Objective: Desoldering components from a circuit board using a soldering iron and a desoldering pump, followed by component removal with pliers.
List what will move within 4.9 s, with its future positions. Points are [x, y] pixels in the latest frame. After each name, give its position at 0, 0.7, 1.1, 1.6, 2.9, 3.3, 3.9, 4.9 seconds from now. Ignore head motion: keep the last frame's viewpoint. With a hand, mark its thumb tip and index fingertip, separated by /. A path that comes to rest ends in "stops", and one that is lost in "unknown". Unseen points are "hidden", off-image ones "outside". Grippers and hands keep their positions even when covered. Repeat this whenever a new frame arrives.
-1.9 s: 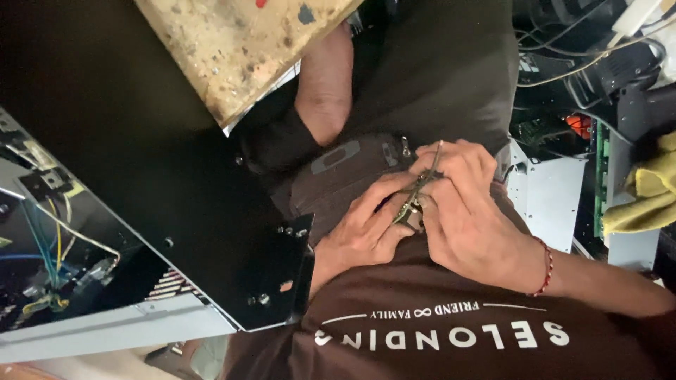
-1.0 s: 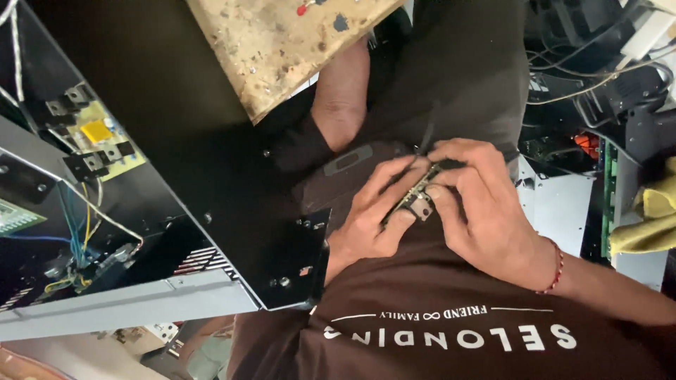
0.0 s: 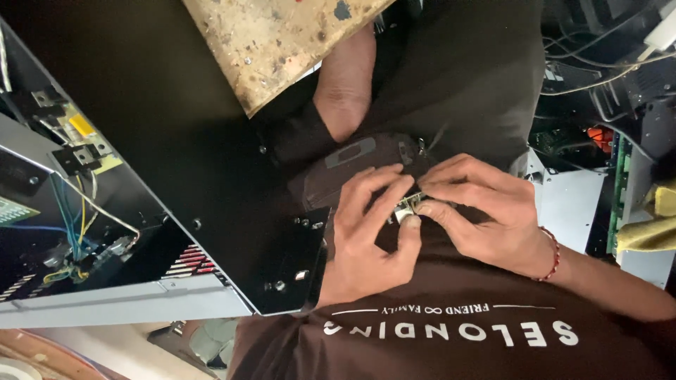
small yellow circuit board with two large transistors: [408, 205] [414, 208] [411, 211] [410, 212] [402, 216] [405, 223] [432, 216] [437, 216]
pliers with teal and tan handles: hidden hidden hidden hidden hidden [649, 118] [538, 195] [526, 206]
left hand: [409, 213]/[411, 181] [413, 205]/[414, 192] [406, 203]/[410, 190] [418, 206]/[413, 188] [391, 218]/[380, 184] [394, 217]/[384, 179] [436, 222]/[429, 183] [429, 210]/[434, 188]

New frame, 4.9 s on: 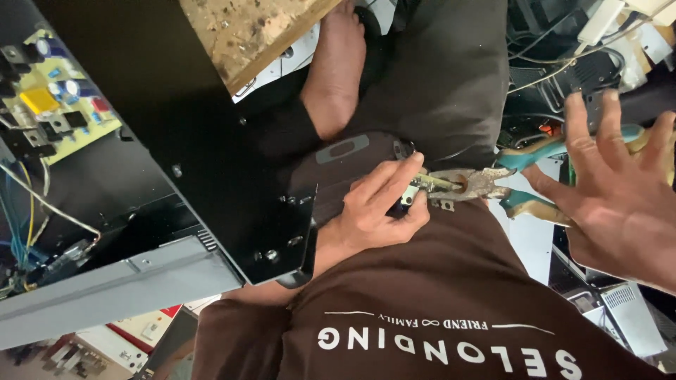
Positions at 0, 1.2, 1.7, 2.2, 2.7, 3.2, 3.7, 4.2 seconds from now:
left hand: [416, 187]/[420, 160] [436, 195]/[422, 162] [415, 193]/[416, 163] [417, 190]/[414, 165] [419, 191]/[418, 166] [419, 189]/[417, 165] [419, 189]/[422, 162] [444, 201]/[425, 166]
right hand: [571, 226]/[531, 169] [541, 229]/[521, 184] [557, 237]/[527, 185] [553, 233]/[522, 183] [561, 232]/[523, 181] [566, 206]/[523, 164] [628, 180]/[591, 111] [546, 198]/[556, 178]

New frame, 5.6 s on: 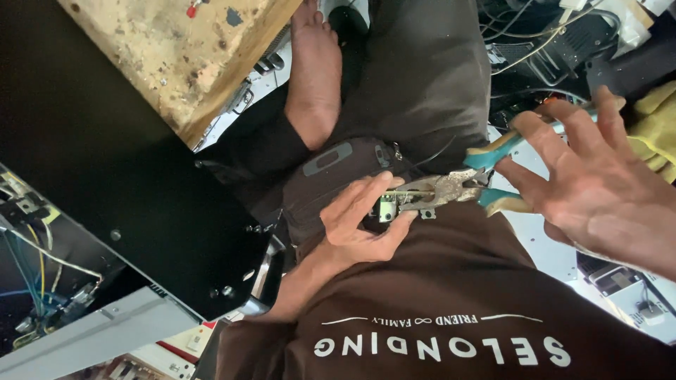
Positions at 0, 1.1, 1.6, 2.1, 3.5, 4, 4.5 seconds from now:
small yellow circuit board with two large transistors: [401, 205] [392, 200] [372, 188] [365, 182] [380, 193] stops
pliers with teal and tan handles: [477, 182] [496, 154] hidden hidden hidden hidden hidden
left hand: [411, 206]/[390, 175] [378, 205]/[376, 169] [358, 176]/[359, 146] [360, 202]/[346, 145] [368, 206]/[369, 184] [367, 207]/[371, 185] [364, 206]/[362, 183]
right hand: [548, 213]/[510, 160] [555, 175]/[518, 143] unknown

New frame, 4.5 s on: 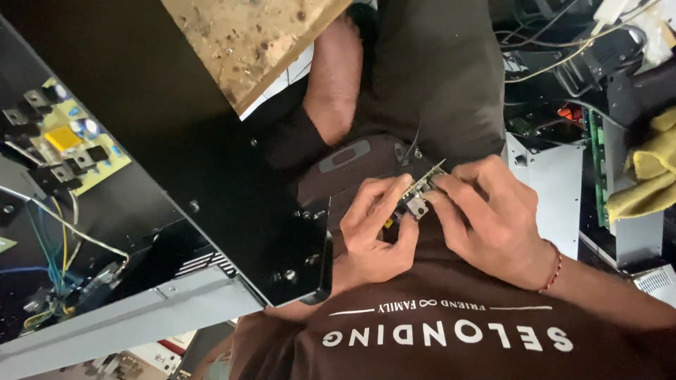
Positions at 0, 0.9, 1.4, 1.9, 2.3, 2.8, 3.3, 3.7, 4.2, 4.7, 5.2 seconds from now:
small yellow circuit board with two large transistors: [416, 195] [406, 168] [416, 166] [431, 172] [426, 158] [450, 181] [476, 273] [317, 227] [209, 225] [207, 155] [219, 36]
left hand: [398, 206]/[404, 181] [392, 172]/[374, 129] [397, 167]/[385, 124] [407, 174]/[410, 132] [408, 164]/[394, 125] [435, 190]/[399, 172] [465, 226]/[359, 275] [354, 164]/[231, 195] [302, 199]/[98, 280] [276, 154]/[115, 194] [267, 28]/[131, 79]
right hand: [433, 186]/[439, 181] [445, 163]/[443, 170] [452, 163]/[450, 170] [470, 150]/[470, 146] [485, 137]/[492, 134] [506, 162]/[512, 160] unknown

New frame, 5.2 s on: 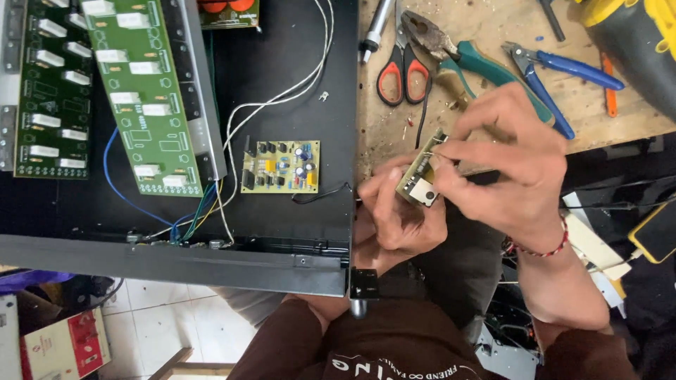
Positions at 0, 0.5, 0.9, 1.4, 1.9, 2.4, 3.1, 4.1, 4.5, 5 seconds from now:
small yellow circuit board with two large transistors: [423, 173] [427, 160] [430, 155] [423, 155] [416, 156] [429, 160] [427, 167] [419, 162] stops
left hand: [431, 177]/[397, 170] [423, 172]/[399, 160] [427, 163]/[403, 153] [428, 157]/[401, 151] [435, 165]/[398, 144] [435, 171]/[402, 136] [436, 169]/[406, 132] [426, 162]/[395, 139] [427, 165]/[397, 140] [432, 167]/[396, 156]
right hand: [433, 150]/[439, 153] [435, 141]/[442, 139] [442, 141]/[444, 148] [428, 136]/[438, 149] [418, 141]/[427, 146] [504, 131]/[508, 127] [448, 130]/[443, 131] [425, 148]/[427, 153] [425, 147]/[426, 151] [434, 160]/[431, 161]

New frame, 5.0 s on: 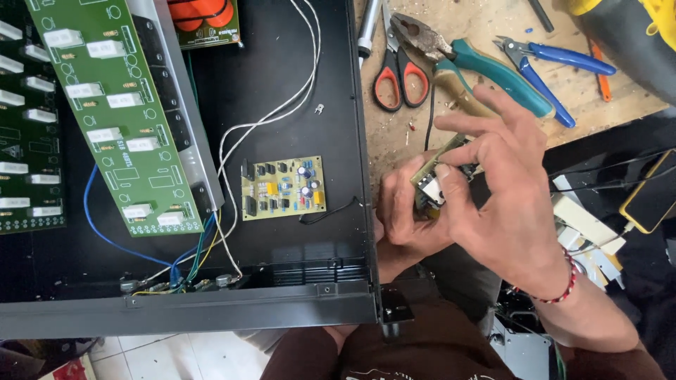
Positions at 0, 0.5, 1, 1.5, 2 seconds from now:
small yellow circuit board with two large transistors: [438, 174] [436, 190] [440, 179] [447, 176] [446, 176]
left hand: [449, 173]/[414, 167] [438, 185]/[423, 174] [443, 182]/[415, 158] [452, 177]/[422, 154] [448, 177]/[420, 165]
right hand: [452, 166]/[451, 169] [459, 178]/[454, 180] [451, 170]/[448, 157] [470, 148]/[473, 148] [456, 158]/[463, 165]

